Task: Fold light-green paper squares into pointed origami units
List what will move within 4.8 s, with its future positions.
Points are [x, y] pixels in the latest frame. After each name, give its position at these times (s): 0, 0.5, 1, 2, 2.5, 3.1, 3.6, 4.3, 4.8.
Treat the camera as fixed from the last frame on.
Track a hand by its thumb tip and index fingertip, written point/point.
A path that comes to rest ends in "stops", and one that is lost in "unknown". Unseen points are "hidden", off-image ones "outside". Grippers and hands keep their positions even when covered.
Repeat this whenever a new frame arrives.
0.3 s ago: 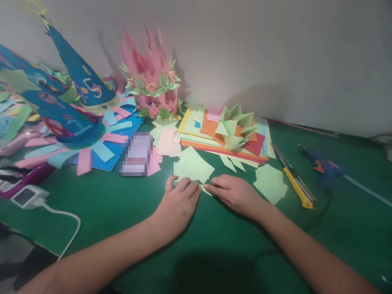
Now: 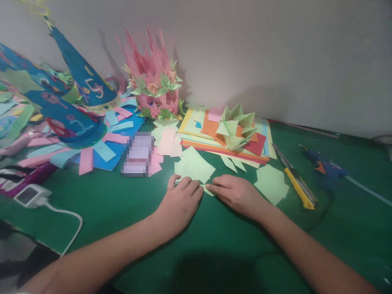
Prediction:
left hand: [197, 194]/[202, 192] [197, 192]/[203, 189] [197, 194]/[205, 189] [199, 194]/[206, 190] [200, 194]/[205, 193] [196, 190]/[206, 191] [202, 188]/[203, 191] stops
right hand: [213, 190]/[208, 189] [216, 189]/[213, 189] [219, 190]/[217, 192] [222, 188]/[214, 179] [216, 186]/[217, 187] [217, 174]/[215, 179] [213, 190]/[209, 191] [210, 185]/[207, 188] [211, 183]/[211, 186]

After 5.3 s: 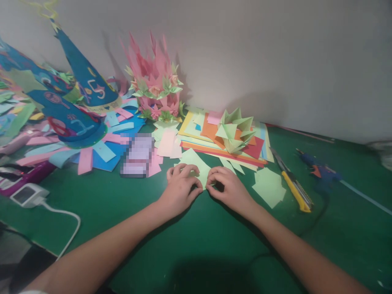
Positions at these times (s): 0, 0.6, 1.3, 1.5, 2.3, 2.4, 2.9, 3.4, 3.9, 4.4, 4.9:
light-green folded origami unit: [204, 186] [204, 186] [203, 186] [204, 186] [207, 185] [207, 185] [205, 186] [205, 185] [205, 186] [206, 183] [214, 178]
left hand: [201, 187]/[199, 190] [199, 189]/[200, 195] [200, 188]/[194, 193] [199, 188]/[195, 191] [199, 187]/[205, 191] [198, 187]/[205, 191] [192, 193]/[197, 196] [201, 188]/[200, 191] [204, 188]/[200, 194] [201, 184]/[200, 189] [210, 188]/[208, 177]
right hand: [209, 184]/[210, 188] [209, 184]/[209, 187] [209, 184]/[208, 188] [209, 184]/[209, 188] [211, 180]/[208, 185] [212, 180]/[207, 185] [212, 180]/[205, 183] [211, 180]/[205, 184] [210, 187]/[203, 187] [210, 185]/[205, 188] [219, 180]/[224, 159]

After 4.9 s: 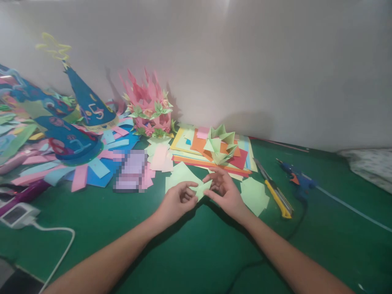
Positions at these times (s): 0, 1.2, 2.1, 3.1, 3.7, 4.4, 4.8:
light-green folded origami unit: [202, 189] [203, 192] [198, 193] [200, 207] [199, 207] [198, 198] [205, 198]
left hand: [199, 200]/[197, 189] [197, 196]/[197, 195] [201, 197]/[195, 195] [191, 200]/[201, 204] [193, 199]/[200, 203] [204, 204]/[196, 201] [202, 198]/[195, 192]
right hand: [206, 191]/[210, 171] [201, 194]/[203, 197] [200, 195]/[204, 195] [205, 203]/[206, 209] [206, 204]/[204, 210] [202, 197]/[207, 195] [204, 202]/[201, 198]

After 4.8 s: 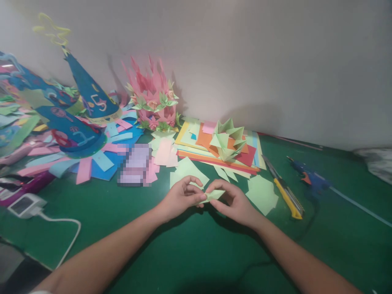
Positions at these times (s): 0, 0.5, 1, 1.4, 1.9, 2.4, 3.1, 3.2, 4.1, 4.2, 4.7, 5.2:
light-green folded origami unit: [212, 195] [214, 192] [214, 169] [212, 169] [214, 172] stops
light-green paper square: [191, 171] [191, 171] [193, 175] [195, 185] [198, 192] [204, 198] [209, 199] [208, 200] [212, 208] [213, 207] [211, 210] [210, 212]
stack of light-green paper squares: [176, 177] [176, 177] [176, 177] [176, 177] [176, 177] [176, 177] [176, 177] [176, 177] [176, 177] [176, 177] [176, 177] [190, 175]
left hand: [209, 195]/[201, 188] [203, 187]/[202, 187] [199, 194]/[202, 187] [201, 196]/[198, 173] [203, 202]/[196, 172] [204, 202]/[207, 186] [203, 210]/[201, 201] [208, 215]/[202, 204] [213, 212]/[206, 199] [213, 212]/[207, 199] [212, 206]/[207, 205] [200, 190]/[199, 177]
right hand: [211, 199]/[207, 195] [217, 190]/[215, 192] [214, 177]/[213, 174] [211, 180]/[209, 167] [210, 204]/[208, 200] [211, 201]/[210, 200] [219, 206]/[215, 205] [219, 205]/[216, 206] [215, 203]/[215, 186] [213, 207]/[212, 193] [211, 205]/[214, 195] [210, 204]/[211, 196]

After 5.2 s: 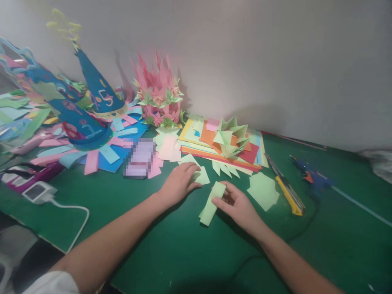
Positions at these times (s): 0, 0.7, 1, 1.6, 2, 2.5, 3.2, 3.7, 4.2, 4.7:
light-green paper square: [212, 203] [211, 197] [212, 197] [211, 197] [209, 198] [209, 199] [209, 198] [201, 190] stops
left hand: [202, 185]/[202, 172] [214, 196]/[205, 188] [215, 196]/[203, 191] [212, 195]/[204, 193] [207, 195]/[210, 194] [208, 195]/[213, 193] [206, 194]/[214, 191] [199, 188]/[207, 184] [197, 189]/[204, 188] [198, 194]/[199, 194]
right hand: [212, 197]/[213, 191] [209, 190]/[214, 197] [210, 189]/[222, 200] [210, 189]/[223, 200] [216, 184]/[218, 191] [216, 185]/[223, 194] [217, 184]/[224, 195] [221, 183]/[220, 182] [211, 194]/[203, 192] [211, 196]/[202, 193]

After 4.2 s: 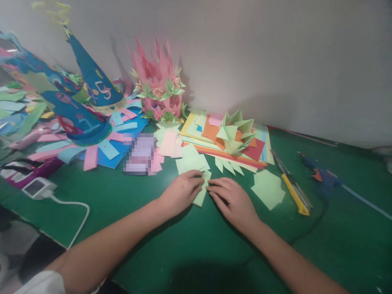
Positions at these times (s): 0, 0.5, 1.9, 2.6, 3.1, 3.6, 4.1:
light-green paper square: [202, 189] [201, 188] [201, 189] [201, 184] [212, 188] [209, 185] [207, 184]
left hand: [199, 186]/[206, 185] [200, 192]/[201, 191] [199, 198]/[204, 190] [193, 173]/[196, 171] [206, 188]/[202, 173] [197, 188]/[206, 189] [200, 190]/[203, 192]
right hand: [213, 192]/[205, 190] [213, 194]/[204, 190] [218, 183]/[210, 177] [208, 198]/[193, 191] [215, 198]/[208, 199] [206, 200]/[204, 199] [206, 199]/[206, 203]

